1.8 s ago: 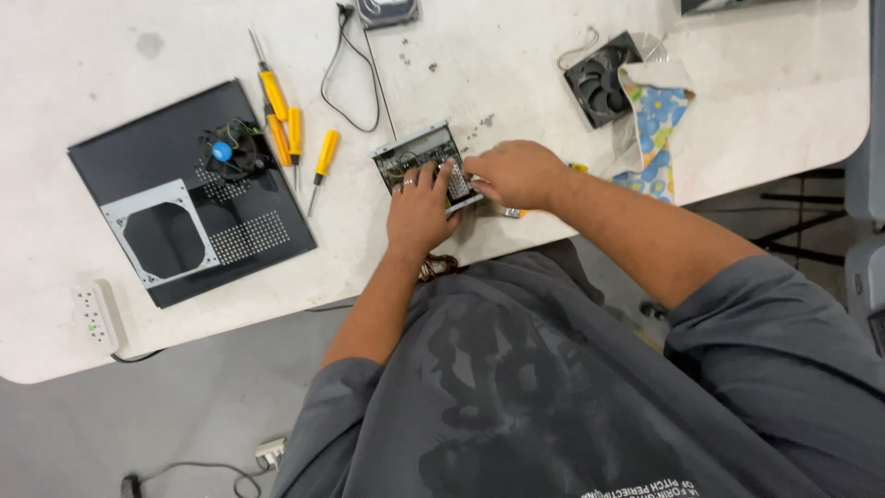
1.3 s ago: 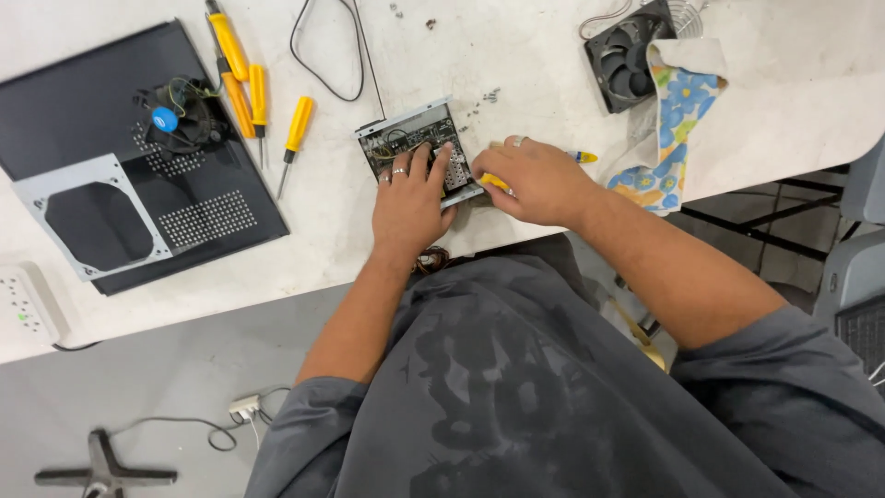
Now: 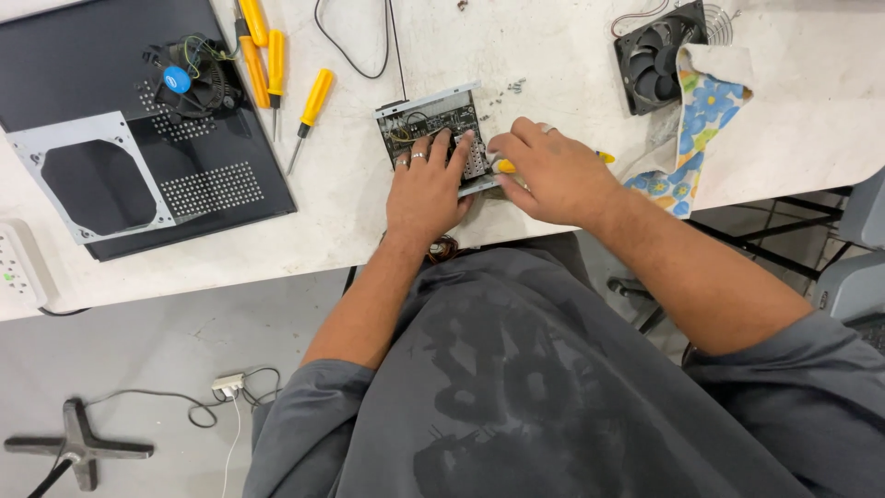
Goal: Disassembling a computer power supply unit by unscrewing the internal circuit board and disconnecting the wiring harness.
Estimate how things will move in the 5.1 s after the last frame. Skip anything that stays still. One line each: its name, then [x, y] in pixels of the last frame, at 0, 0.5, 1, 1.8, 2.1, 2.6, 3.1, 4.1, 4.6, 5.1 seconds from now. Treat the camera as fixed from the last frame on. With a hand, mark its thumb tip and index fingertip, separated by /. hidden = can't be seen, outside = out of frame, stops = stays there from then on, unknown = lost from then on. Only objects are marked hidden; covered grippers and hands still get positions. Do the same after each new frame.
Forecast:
yellow-handled screwdriver: [506, 166] [512, 163] [504, 170] [514, 167] [526, 165] [568, 137] [512, 159] [562, 116] [554, 148] [546, 143]
right hand: [500, 181]/[498, 151] [511, 173]/[516, 148] [512, 181]/[504, 163] [521, 178]/[510, 160] [534, 177]/[518, 170] [582, 114]/[568, 125] [500, 167]/[493, 161] [547, 116]/[540, 124] [585, 116]/[554, 140] [571, 131]/[548, 139]

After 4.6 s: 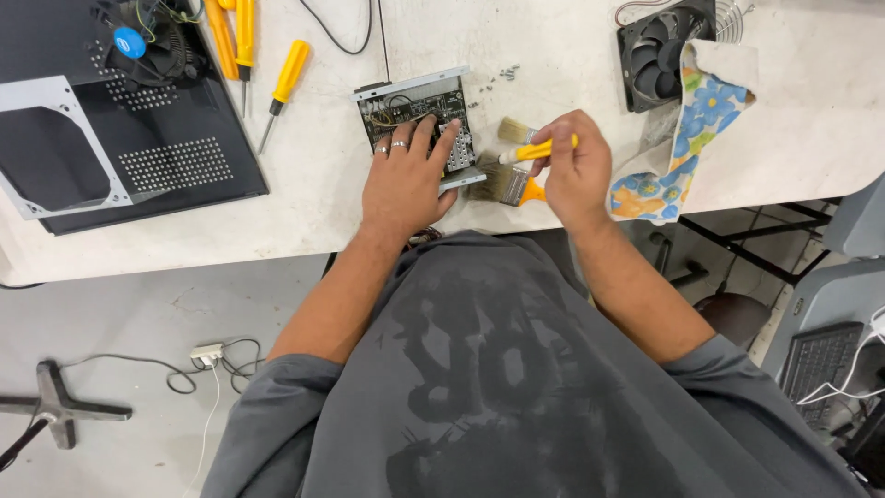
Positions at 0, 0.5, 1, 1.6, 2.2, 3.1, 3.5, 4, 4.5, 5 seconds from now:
open power supply unit with wire harness: [419, 131] [418, 132] [418, 133] [421, 136] [418, 145] [416, 146] [419, 154] [417, 158] [419, 162] [420, 152]
yellow-handled screwdriver: [536, 151] [529, 145] [530, 141] [515, 115] [505, 152] [489, 208] [491, 217] [491, 221] [490, 221] [474, 214]
left hand: [453, 189]/[454, 123] [453, 188]/[452, 122] [452, 190]/[452, 125] [451, 193]/[453, 128] [468, 202]/[448, 131] [420, 193]/[424, 136] [418, 201]/[422, 141] [422, 196]/[425, 131] [392, 169]/[393, 145] [382, 206]/[393, 200]
right hand: [571, 120]/[538, 142] [554, 135]/[532, 141] [553, 131]/[531, 137] [495, 117]/[519, 115] [498, 78]/[515, 88] [471, 204]/[467, 183] [474, 211]/[467, 193] [471, 216]/[467, 196] [470, 216]/[465, 202] [458, 214]/[455, 200]

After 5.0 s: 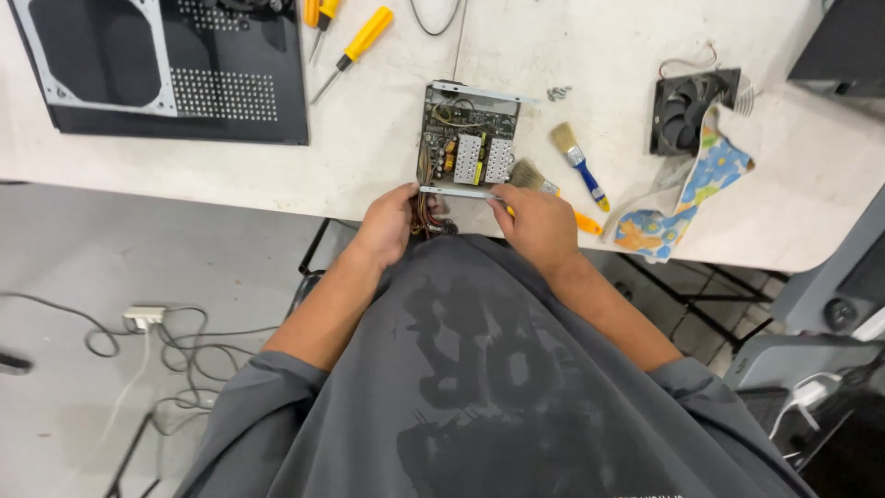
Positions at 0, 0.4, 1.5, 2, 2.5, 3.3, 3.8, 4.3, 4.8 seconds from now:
yellow-handled screwdriver: [509, 210] [514, 207] [515, 214] [502, 220] hidden hidden hidden [583, 212] hidden
left hand: [418, 184]/[424, 183] [424, 179]/[433, 194] [429, 195]/[433, 187] [421, 178]/[431, 190] [412, 180]/[431, 176] [411, 152]/[435, 165] [427, 178]/[420, 188] [438, 147]/[439, 179] [430, 184]/[411, 171]
right hand: [494, 206]/[493, 193] [495, 203]/[500, 193] [495, 209]/[504, 204] [490, 214]/[499, 212] [490, 202]/[501, 209] [491, 200]/[497, 207] [494, 199]/[497, 204] [491, 191]/[502, 198] [438, 159]/[438, 166]

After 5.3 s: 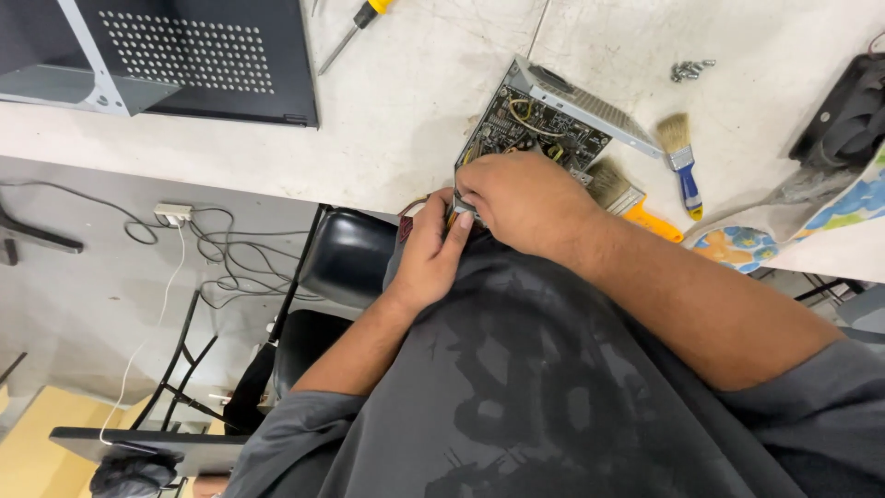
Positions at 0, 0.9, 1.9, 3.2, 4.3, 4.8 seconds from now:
open power supply unit with wire harness: [539, 141] [529, 145] [545, 148] [544, 148] [612, 187] [622, 225]
left hand: [466, 211]/[470, 197] [441, 203]/[462, 184] [452, 199]/[456, 189] [455, 200]/[476, 198] [495, 270]/[514, 257] [519, 287]/[506, 279]
right hand: [468, 195]/[475, 206] [479, 227]/[487, 213] [487, 215]/[493, 215] [473, 195]/[481, 202] [582, 286]/[584, 281] [575, 317]/[569, 304]

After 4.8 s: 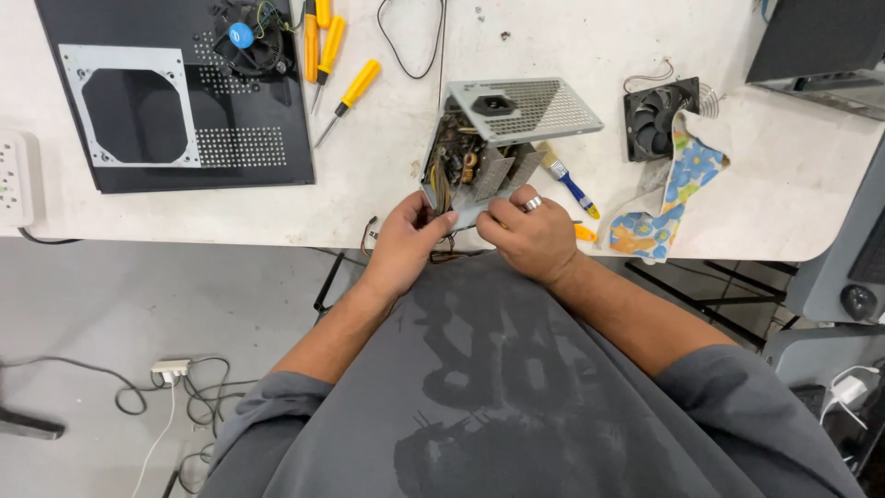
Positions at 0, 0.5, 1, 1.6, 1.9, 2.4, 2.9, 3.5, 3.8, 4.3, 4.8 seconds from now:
open power supply unit with wire harness: [495, 149] [484, 151] [477, 162] [453, 176] [455, 171] [453, 171] [453, 171] [457, 169] [473, 157] [460, 176] [453, 176]
yellow-handled screwdriver: hidden [561, 214] [560, 219] [559, 228] [560, 233] [556, 234] hidden hidden hidden hidden [489, 205]
left hand: [451, 215]/[445, 222] [443, 218]/[426, 229] [433, 222]/[418, 242] [431, 232]/[417, 233] [432, 226]/[416, 226] [426, 223]/[411, 225] [425, 224]/[411, 217] [430, 218]/[411, 216] [422, 216]/[429, 192] [430, 220]/[430, 209] [424, 205]/[420, 194]
right hand: [489, 218]/[488, 222] [474, 216]/[477, 222] [471, 224]/[469, 227] [472, 232]/[462, 232] [472, 232]/[461, 232] [468, 229]/[457, 233] [465, 230]/[452, 233] [470, 227]/[456, 229] [486, 217]/[490, 212] [479, 220]/[476, 206] [468, 214]/[465, 204]

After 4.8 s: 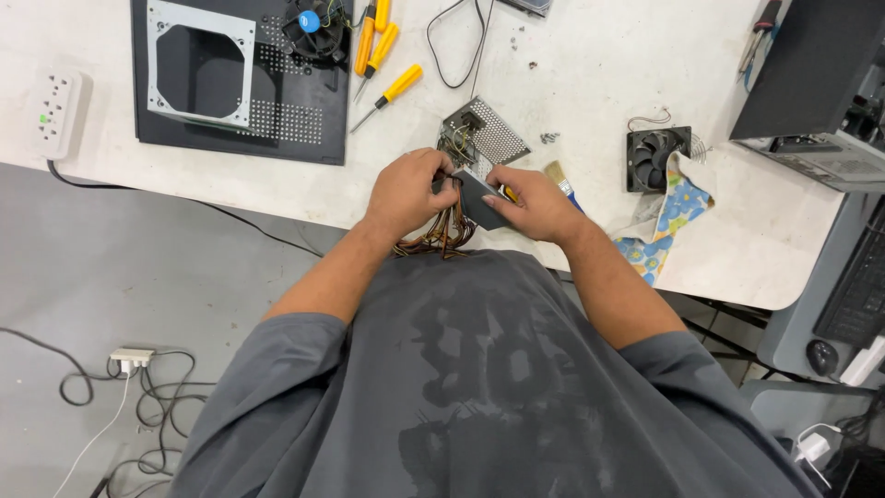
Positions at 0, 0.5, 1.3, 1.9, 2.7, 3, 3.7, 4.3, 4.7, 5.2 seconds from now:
open power supply unit with wire harness: [480, 160] [477, 162] [497, 155] [482, 157] [484, 156] [485, 152] [477, 159] [479, 154] [472, 168] [467, 166]
left hand: [450, 184]/[447, 174] [448, 184]/[448, 176] [457, 180]/[446, 166] [445, 218]/[449, 201] [448, 216]/[451, 208] [459, 214]/[454, 202] [449, 217]/[445, 201] [444, 196]/[445, 187] [445, 195]/[444, 186] [454, 200]/[451, 191]
right hand: [489, 197]/[486, 190] [490, 197]/[489, 188] [497, 194]/[499, 184] [488, 215]/[490, 216] [493, 220]/[498, 222] [495, 216]/[506, 220] [487, 224]/[493, 221] [492, 212]/[494, 205] [487, 206]/[489, 203] [475, 197]/[472, 184]

